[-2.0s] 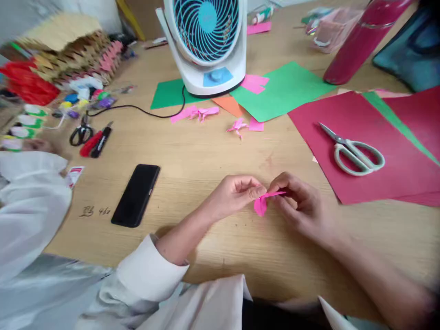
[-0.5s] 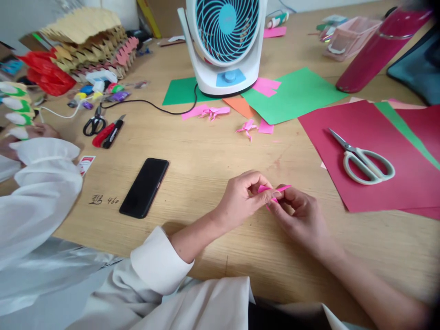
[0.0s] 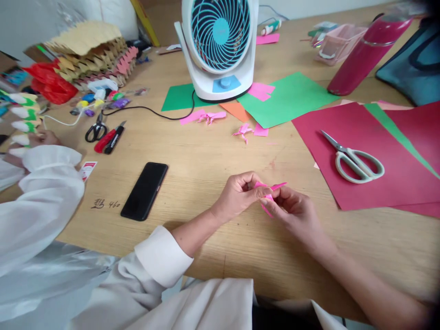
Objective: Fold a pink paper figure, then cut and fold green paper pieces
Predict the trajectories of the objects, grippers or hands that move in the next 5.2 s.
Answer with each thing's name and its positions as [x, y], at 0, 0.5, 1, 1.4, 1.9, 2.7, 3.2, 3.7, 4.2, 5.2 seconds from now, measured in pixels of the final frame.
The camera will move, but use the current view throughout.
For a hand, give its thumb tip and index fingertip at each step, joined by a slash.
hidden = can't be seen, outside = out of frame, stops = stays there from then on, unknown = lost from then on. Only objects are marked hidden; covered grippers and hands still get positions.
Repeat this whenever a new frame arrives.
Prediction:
pink folded paper figure: [268, 194] [267, 201] [269, 201] [266, 193] [265, 191] [263, 198] [265, 199] [267, 203] [266, 202] [262, 199]
left hand: [276, 192]/[258, 196] [276, 193]/[258, 196] [281, 198]/[266, 201] [279, 194]/[267, 197] [272, 196]/[270, 198] [270, 203]/[271, 204] [273, 205]/[272, 206] [273, 206]/[274, 207] [274, 206]/[273, 209] [273, 203]/[272, 205]
right hand: [260, 202]/[265, 206] [272, 192]/[269, 191] [274, 193]/[273, 194] [275, 194]/[277, 196] [272, 194]/[274, 197] [271, 205]/[275, 211] stops

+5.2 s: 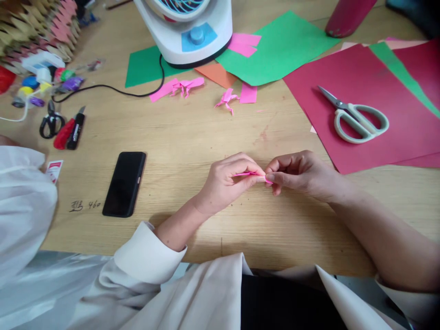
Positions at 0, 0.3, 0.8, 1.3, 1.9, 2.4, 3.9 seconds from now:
left hand: [265, 177]/[265, 180] [265, 177]/[265, 179] [264, 173]/[263, 174] [258, 171]/[262, 176] [261, 174]/[258, 178] [260, 170]/[260, 174] [259, 170]/[254, 177]
right hand: [264, 182]/[268, 184] [261, 180]/[268, 184] [258, 175]/[263, 180] [263, 176]/[263, 180] [263, 176]/[264, 181] [261, 174]/[263, 178] [264, 164]/[269, 176]

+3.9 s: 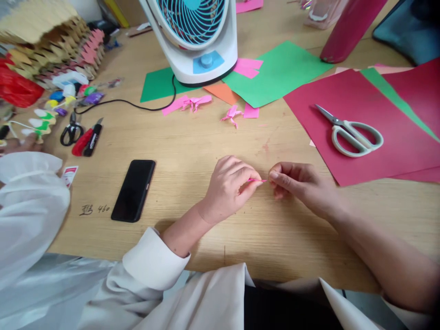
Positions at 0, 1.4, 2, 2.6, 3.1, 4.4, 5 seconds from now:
pink folded paper figure: [256, 182] [253, 181] [248, 182] [259, 175] [265, 190] [258, 177] [260, 185]
left hand: [262, 180]/[257, 186] [258, 179]/[257, 186] [269, 182]/[268, 185] [258, 174]/[249, 180] [254, 181]/[272, 165] [264, 177]/[261, 175] [265, 180]/[257, 178]
right hand: [267, 174]/[271, 186] [273, 182]/[269, 185] [255, 191]/[257, 197] [256, 186]/[260, 185] [264, 191]/[274, 207] [255, 185]/[262, 188] [265, 174]/[265, 173]

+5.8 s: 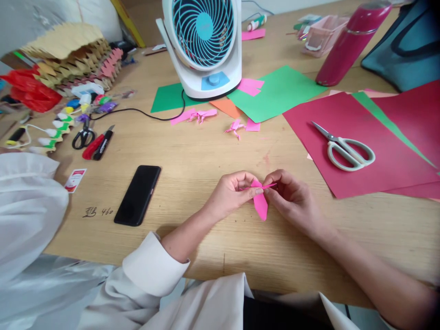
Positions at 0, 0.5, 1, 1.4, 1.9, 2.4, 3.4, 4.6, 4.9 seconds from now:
pink folded paper figure: [260, 197] [255, 193] [255, 186] [262, 189] [258, 191] stops
left hand: [268, 190]/[259, 190] [266, 190]/[261, 191] [258, 186]/[264, 185] [262, 190]/[269, 191] [266, 193]/[268, 194] [268, 194]/[268, 197] [266, 194]/[268, 194] [270, 195]/[265, 200] [269, 195]/[267, 199]
right hand: [265, 189]/[266, 190] [266, 189]/[266, 191] [268, 186]/[265, 190] [266, 185]/[268, 193] [267, 189]/[268, 196] [268, 198]/[272, 201] [264, 196]/[268, 198] [265, 196]/[269, 195] [265, 197]/[271, 192]

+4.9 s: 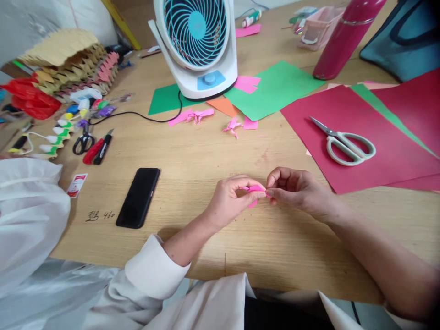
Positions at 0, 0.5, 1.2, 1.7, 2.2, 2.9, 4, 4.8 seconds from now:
left hand: [267, 194]/[265, 198] [266, 194]/[264, 197] [268, 194]/[264, 197] [269, 195]/[261, 199] [268, 194]/[266, 188] [266, 193]/[263, 199] [267, 192]/[262, 194] [266, 193]/[263, 195]
right hand: [263, 196]/[270, 191] [265, 194]/[273, 189] [266, 192]/[272, 189] [265, 198]/[273, 186] [266, 190]/[272, 184] [265, 194]/[271, 185] [265, 187]/[268, 196] [262, 191]/[269, 199]

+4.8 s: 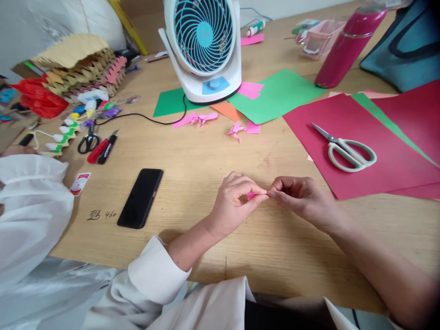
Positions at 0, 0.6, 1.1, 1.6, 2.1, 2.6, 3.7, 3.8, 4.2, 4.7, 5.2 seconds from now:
pink folded paper figure: [252, 196] [252, 197] [247, 194] [250, 196] [263, 189] [261, 188] [261, 189] [262, 188] [262, 189] [259, 189] [259, 185]
left hand: [268, 196]/[266, 198] [265, 193]/[262, 199] [261, 190]/[260, 196] [262, 188]/[262, 192] [258, 179]/[260, 172] [259, 187]/[250, 169] [263, 185]/[256, 187] [263, 185]/[257, 186] [264, 186]/[259, 186] [265, 186]/[260, 190] [266, 188]/[263, 187]
right hand: [265, 194]/[272, 202] [267, 190]/[274, 196] [266, 188]/[267, 195] [255, 202]/[259, 210] [256, 194]/[264, 198] [258, 193]/[264, 191] [263, 188]/[263, 185] [263, 187]/[263, 184] [261, 188]/[265, 191] [259, 192]/[267, 191] [262, 188]/[268, 188]

